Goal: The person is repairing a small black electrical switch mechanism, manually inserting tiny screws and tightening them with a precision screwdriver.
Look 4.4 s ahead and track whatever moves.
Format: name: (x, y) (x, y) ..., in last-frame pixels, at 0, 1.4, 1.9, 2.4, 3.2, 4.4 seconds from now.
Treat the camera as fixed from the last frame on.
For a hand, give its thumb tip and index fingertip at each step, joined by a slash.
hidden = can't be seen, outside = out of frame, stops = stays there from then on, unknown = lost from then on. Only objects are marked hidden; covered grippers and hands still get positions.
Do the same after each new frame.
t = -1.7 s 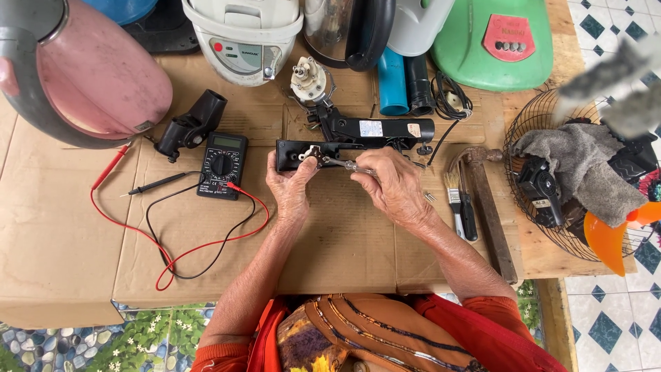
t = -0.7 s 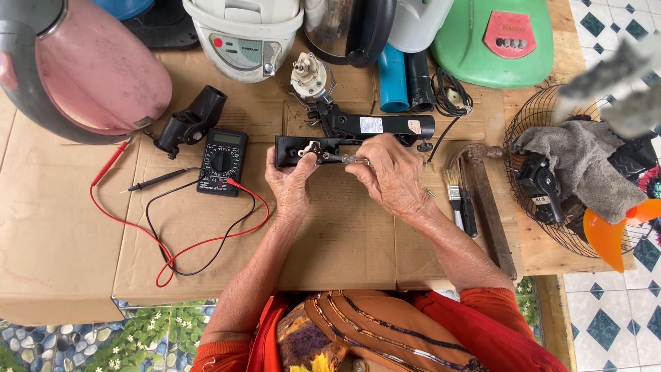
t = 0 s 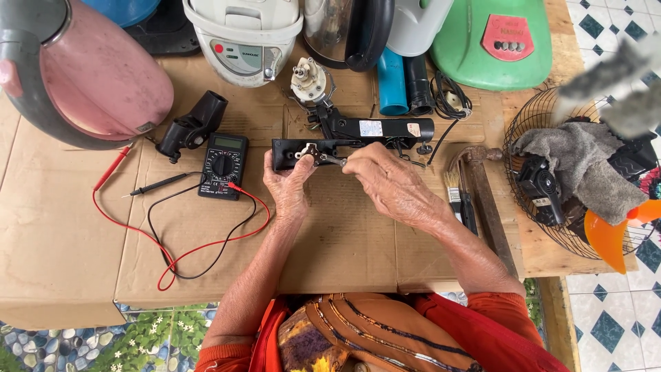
small clear-handled screwdriver: (342, 161) (349, 165) (528, 124) (465, 138) (365, 160) (349, 158)
right hand: (355, 171)/(350, 165) (366, 172)/(369, 161) (578, 135)/(585, 133) unknown

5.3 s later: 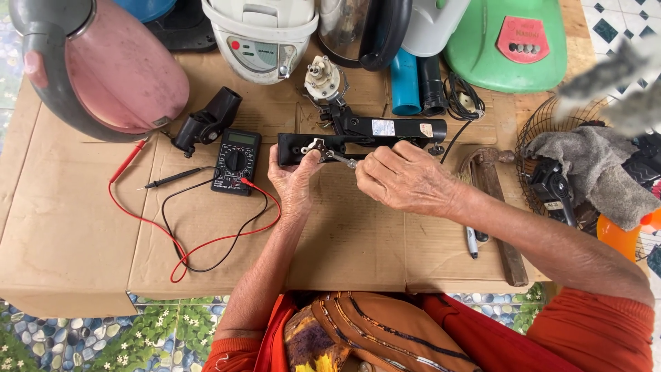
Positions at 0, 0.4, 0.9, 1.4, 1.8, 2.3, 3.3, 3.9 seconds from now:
small clear-handled screwdriver: (349, 162) (357, 153) (355, 159) (347, 157) (353, 154) (351, 155) (319, 159) (318, 156)
left hand: (316, 150)/(291, 144) (316, 149)/(290, 143) (313, 149)/(287, 144) (311, 146)/(286, 141) (313, 144)/(284, 140) (310, 144)/(287, 141) (303, 143)/(287, 144) (307, 147)/(289, 145)
right hand: (361, 177)/(369, 168) (362, 155)/(387, 155) (366, 161)/(381, 156) (356, 176)/(366, 163) (362, 156)/(380, 160) (365, 162)/(371, 155) (330, 160)/(327, 140) (334, 152)/(333, 147)

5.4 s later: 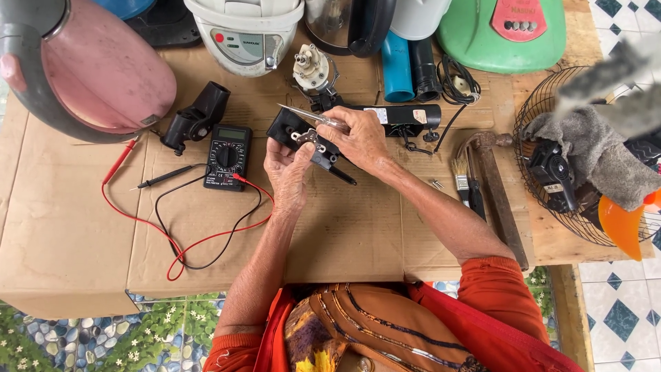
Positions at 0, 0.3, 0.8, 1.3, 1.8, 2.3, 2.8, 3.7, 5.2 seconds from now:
black plastic switch housing with rotary switch: (306, 139) (311, 140) (313, 140) (310, 140) (315, 143) (312, 141) (314, 142) (288, 134) (308, 143)
small clear-handled screwdriver: (320, 119) (321, 117) (319, 118) (318, 116) (318, 118) (318, 116) (320, 117) (348, 182) hidden
left hand: (312, 144)/(290, 129) (314, 144)/(297, 128) (304, 142)/(296, 128) (300, 139)/(294, 128) (302, 142)/(297, 130) (307, 144)/(295, 127) (318, 147)/(303, 131) (292, 139)/(270, 129) (300, 152)/(295, 143)
right hand: (318, 129)/(321, 126) (319, 128)/(323, 128) (320, 127)/(323, 127) (318, 127)/(322, 129) (316, 132)/(324, 138) (311, 131)/(322, 136) (315, 133)/(322, 133) (354, 191)/(360, 185) (314, 157)/(309, 131)

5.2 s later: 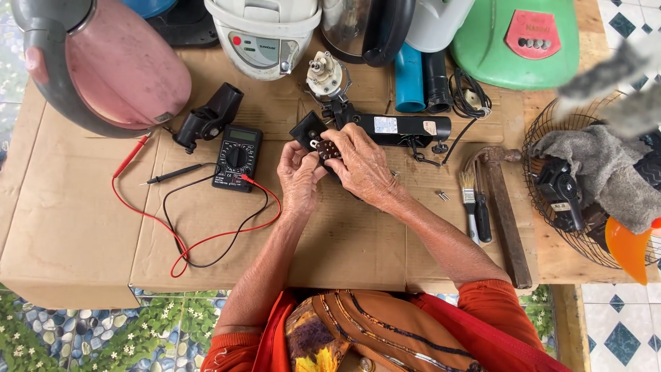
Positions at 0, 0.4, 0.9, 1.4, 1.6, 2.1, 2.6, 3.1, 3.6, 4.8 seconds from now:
black plastic switch housing with rotary switch: (321, 145) (320, 147) (316, 145) (318, 143) (316, 142) (312, 144) (331, 157) (339, 164) stops
left hand: (312, 153)/(307, 144) (314, 153)/(307, 148) (312, 154)/(306, 147) (316, 155)/(313, 143) (323, 160)/(312, 142) (324, 155)/(303, 140) (338, 164)/(319, 142) (346, 173)/(334, 150) stops
right hand: (327, 159)/(323, 133) (326, 163)/(326, 138) (326, 159)/(324, 136) (328, 159)/(326, 136) (329, 157)/(325, 136) (326, 160)/(321, 138) (322, 131)/(319, 115) (331, 148)/(329, 126) (336, 146)/(339, 121) (347, 137)/(347, 125)

